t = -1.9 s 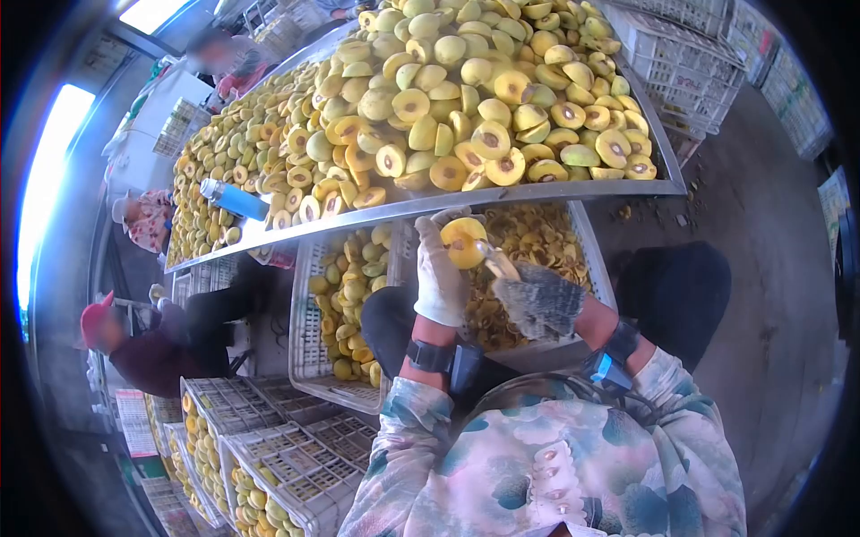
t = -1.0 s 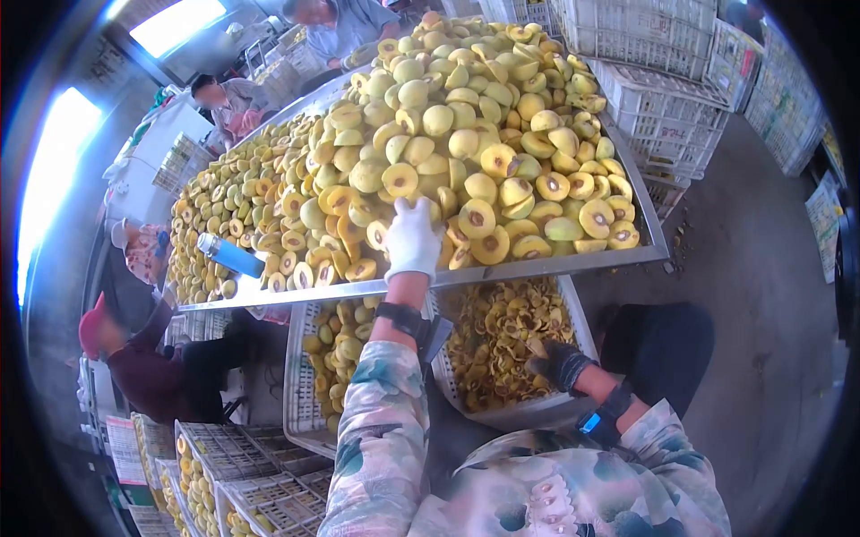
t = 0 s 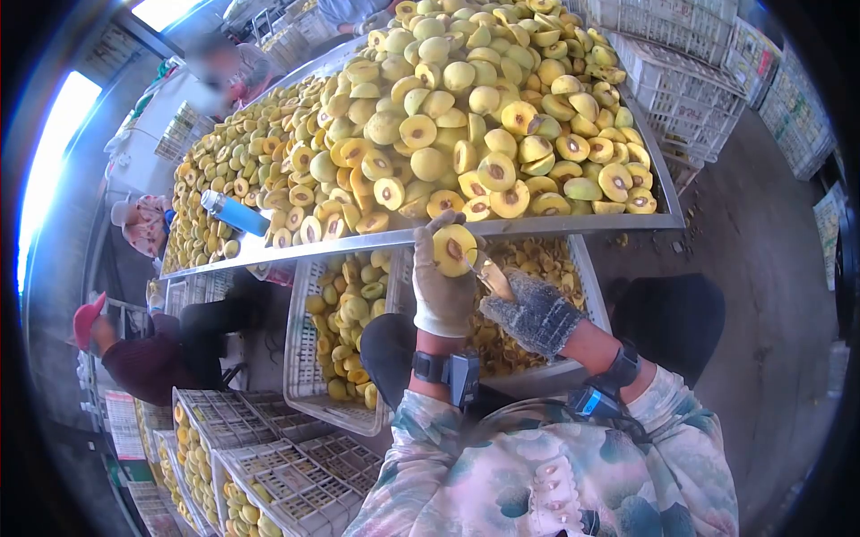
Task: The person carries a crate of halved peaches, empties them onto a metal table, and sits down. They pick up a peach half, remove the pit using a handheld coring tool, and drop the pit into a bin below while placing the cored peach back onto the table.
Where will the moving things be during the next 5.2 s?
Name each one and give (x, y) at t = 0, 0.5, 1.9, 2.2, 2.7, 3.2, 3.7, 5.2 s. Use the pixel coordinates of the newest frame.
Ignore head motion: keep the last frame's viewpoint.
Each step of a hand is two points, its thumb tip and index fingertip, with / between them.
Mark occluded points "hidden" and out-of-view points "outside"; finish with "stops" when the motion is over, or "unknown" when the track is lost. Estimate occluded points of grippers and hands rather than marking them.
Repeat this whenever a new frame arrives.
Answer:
wooden-handled coring tool: (494, 279) (485, 288) (531, 279) (505, 260) (485, 272) (501, 302) (520, 339) (480, 280)
yellow peach half: (454, 250) (466, 266) hidden hidden hidden hidden hidden hidden
yellow peach half: (429, 164) (429, 164) (444, 176) (456, 222) (463, 252) (488, 275) (389, 282) hidden
yellow peach half: (388, 193) (388, 193) (388, 193) (388, 193) (388, 193) (388, 193) (388, 193) (454, 264)
left hand: (427, 232)/(451, 217) (426, 240)/(451, 244) (434, 178)/(438, 158) (452, 220)/(459, 200) (422, 242)/(455, 233) (470, 249)/(484, 246) (373, 258)/(371, 252) (410, 238)/(450, 231)
right hand: (487, 306)/(495, 291) (479, 313)/(488, 301) (527, 301)/(522, 295) (495, 285)/(499, 290) (474, 296)/(479, 296) (526, 319)/(505, 328) (517, 349)/(521, 360) (467, 307)/(472, 307)

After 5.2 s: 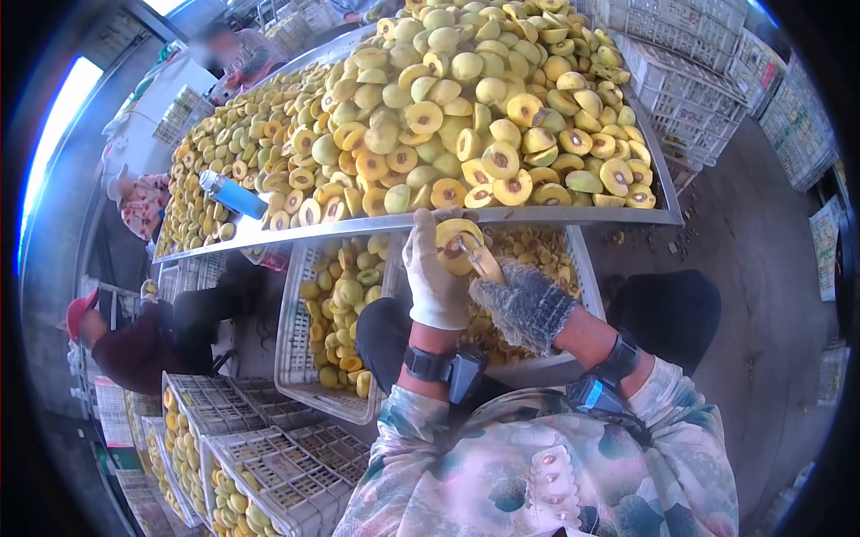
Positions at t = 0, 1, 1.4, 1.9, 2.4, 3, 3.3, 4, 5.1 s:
wooden-handled coring tool: (484, 262) (502, 285) (510, 296) (508, 297) (498, 308) (521, 300) (526, 290) (489, 257) (502, 275)
yellow peach half: (458, 246) (490, 259) (500, 268) (508, 262) (421, 238) hidden hidden hidden hidden
greenish-yellow peach half: (398, 199) (398, 199) (398, 199) (398, 199) (398, 199) (399, 192) (417, 190) (464, 226) (488, 247)
left hand: (416, 216)/(456, 213) (457, 237)/(476, 231) (483, 243)/(494, 244) (490, 234)/(511, 239) (415, 229)/(410, 218) (413, 200)/(393, 190) (418, 182)/(411, 174) (434, 212)/(450, 200) (452, 234)/(478, 222)
right hand: (471, 288)/(474, 289) (492, 310)/(481, 309) (510, 322)/(496, 334) (528, 313)/(511, 327) (521, 322)/(504, 329) (519, 314)/(528, 326) (518, 305)/(521, 312) (479, 283)/(481, 287) (498, 299)/(487, 297)

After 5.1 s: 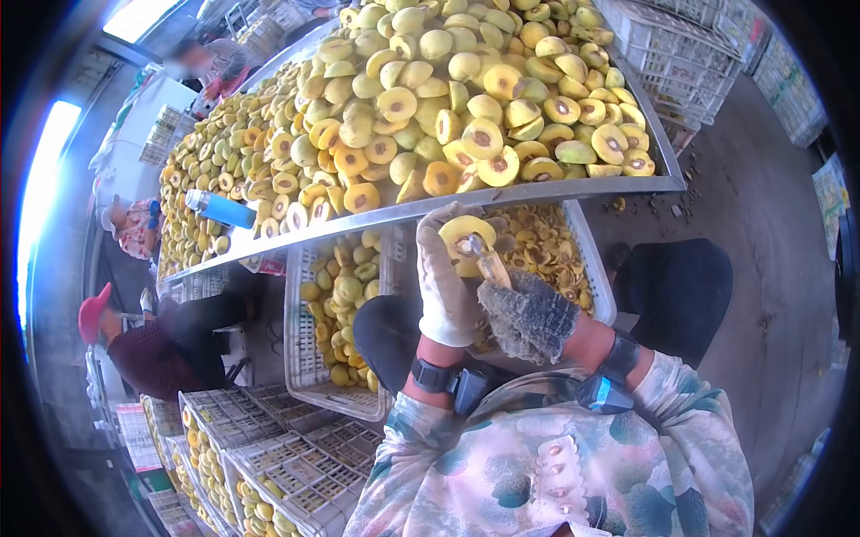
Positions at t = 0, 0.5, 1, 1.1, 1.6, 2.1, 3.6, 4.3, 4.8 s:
wooden-handled coring tool: (490, 266) (494, 280) (494, 275) (490, 279) (495, 296) (499, 306) (501, 307) (508, 313) (510, 295)
greenish-yellow peach half: (466, 242) (474, 251) (461, 256) (461, 260) (471, 279) (474, 289) (489, 292) (492, 297) (496, 284)
left hand: (428, 230)/(458, 212) (443, 247)/(451, 220) (402, 249)/(446, 221) (394, 250)/(444, 222) (402, 256)/(464, 240) (403, 272)/(462, 250) (474, 257)/(496, 255) (477, 251)/(503, 252) (482, 241)/(502, 246)
right hand: (488, 293)/(476, 290) (503, 305)/(478, 308) (484, 319)/(476, 313) (479, 311)/(475, 311) (485, 326)/(491, 298) (485, 339)/(471, 301) (491, 346)/(482, 338) (510, 336)/(497, 341) (500, 321)/(492, 286)

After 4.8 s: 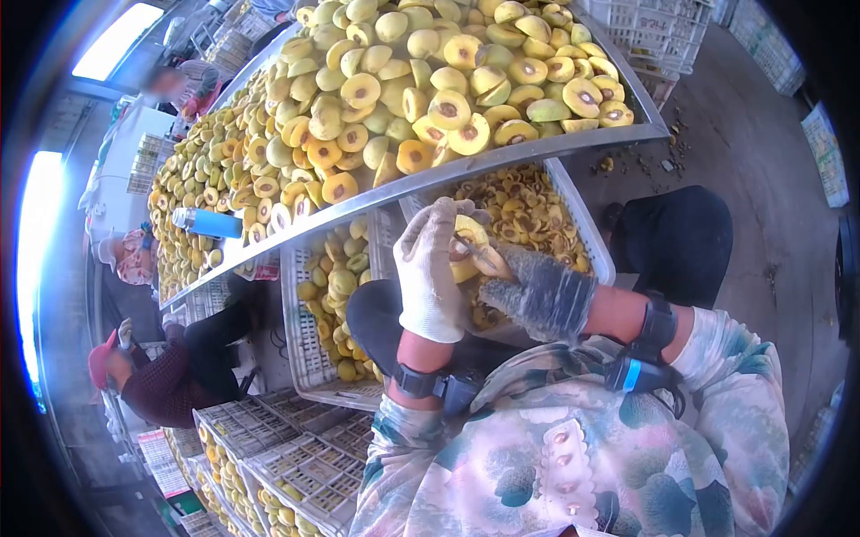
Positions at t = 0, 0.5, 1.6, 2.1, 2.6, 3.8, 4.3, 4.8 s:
wooden-handled coring tool: (489, 260) (487, 264) (476, 285) (489, 297) (526, 284) (461, 232) (433, 261) (451, 261)
greenish-yellow peach half: (466, 247) (467, 246) (455, 255) (452, 288) hidden hidden hidden hidden
orange-yellow peach half: (340, 188) (340, 188) (340, 188) (340, 188) (340, 188) (349, 201) (413, 233) (427, 234)
left hand: (449, 206)/(473, 210) (450, 203)/(463, 204) (436, 231)/(455, 218) (430, 258)/(457, 247) (303, 299)/(297, 295) (311, 201)/(334, 183) (348, 227)/(399, 203) (369, 222)/(418, 207)
right hand: (481, 288)/(469, 253) (483, 298)/(468, 280) (513, 294)/(479, 307) (512, 269)/(479, 295) (531, 315)/(535, 313) (468, 262)/(466, 264) (437, 257)/(445, 298) (460, 289)/(439, 273)

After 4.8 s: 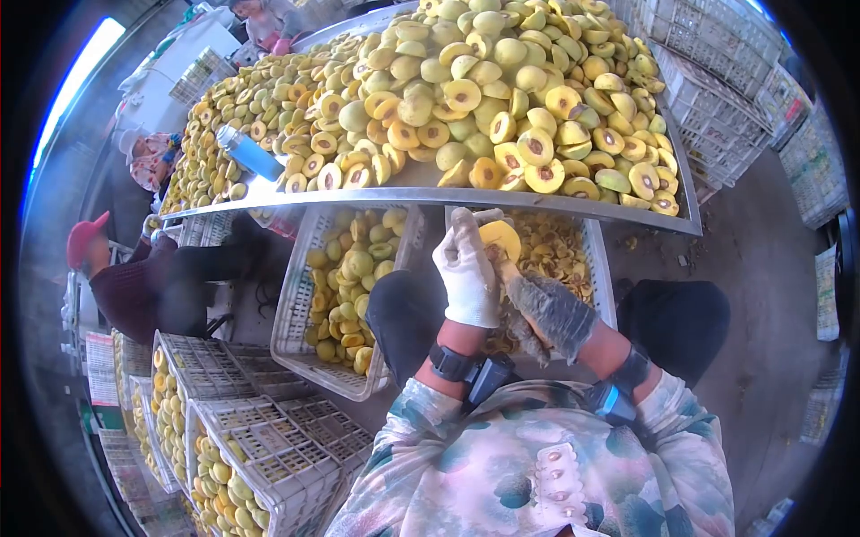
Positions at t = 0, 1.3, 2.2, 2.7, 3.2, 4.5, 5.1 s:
wooden-handled coring tool: (511, 275) (550, 305) (534, 252) (512, 250) (530, 260) (535, 296) (546, 298)
yellow peach half: (456, 175) (456, 166) (459, 197) (486, 231) (513, 241) (519, 280) (537, 262)
left hand: (455, 213)/(497, 218) (461, 175)/(448, 163) (425, 183)/(453, 166) (455, 208)/(485, 203) (484, 223)/(503, 213) (508, 229)/(538, 258) (522, 233)/(536, 236)
right hand: (512, 301)/(494, 282) (556, 303)/(553, 323) (544, 268)/(539, 286) (517, 256)/(511, 281) (536, 265)/(523, 286) (553, 310)/(532, 320) (565, 286)/(538, 310)

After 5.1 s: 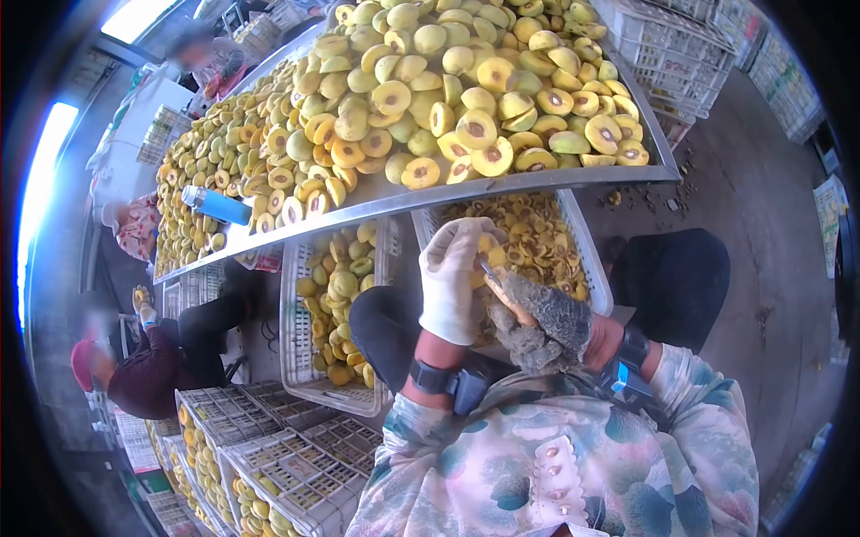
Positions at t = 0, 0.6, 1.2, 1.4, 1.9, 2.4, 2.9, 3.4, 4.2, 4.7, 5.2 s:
wooden-handled coring tool: (503, 293) (501, 290) (489, 290) (485, 287) (520, 294) (552, 285) (507, 230) (483, 249) (481, 306) (522, 298) (535, 286)
orange-yellow peach half: (421, 173) (421, 173) (421, 173) (421, 173) (421, 173) (426, 167) (421, 183) (458, 231) (480, 274) hidden hidden
left hand: (463, 229)/(484, 227) (475, 222)/(501, 227) (457, 225)/(489, 231) (461, 225)/(492, 233) (325, 258)/(314, 252) (435, 174)/(410, 161) (411, 173)/(419, 164) (466, 233)/(445, 205) (451, 231)/(499, 239) (320, 249)/(291, 231) (415, 173)/(405, 155)
right hand: (520, 275)/(498, 306) (518, 275)/(506, 317) (505, 289)/(489, 317) (504, 293)/(488, 313) (527, 286)/(525, 307) (547, 274)/(549, 297) (516, 250)/(507, 265) (481, 290)/(474, 290) (503, 296)/(492, 338) (520, 294)/(522, 324) (538, 301)/(548, 316)

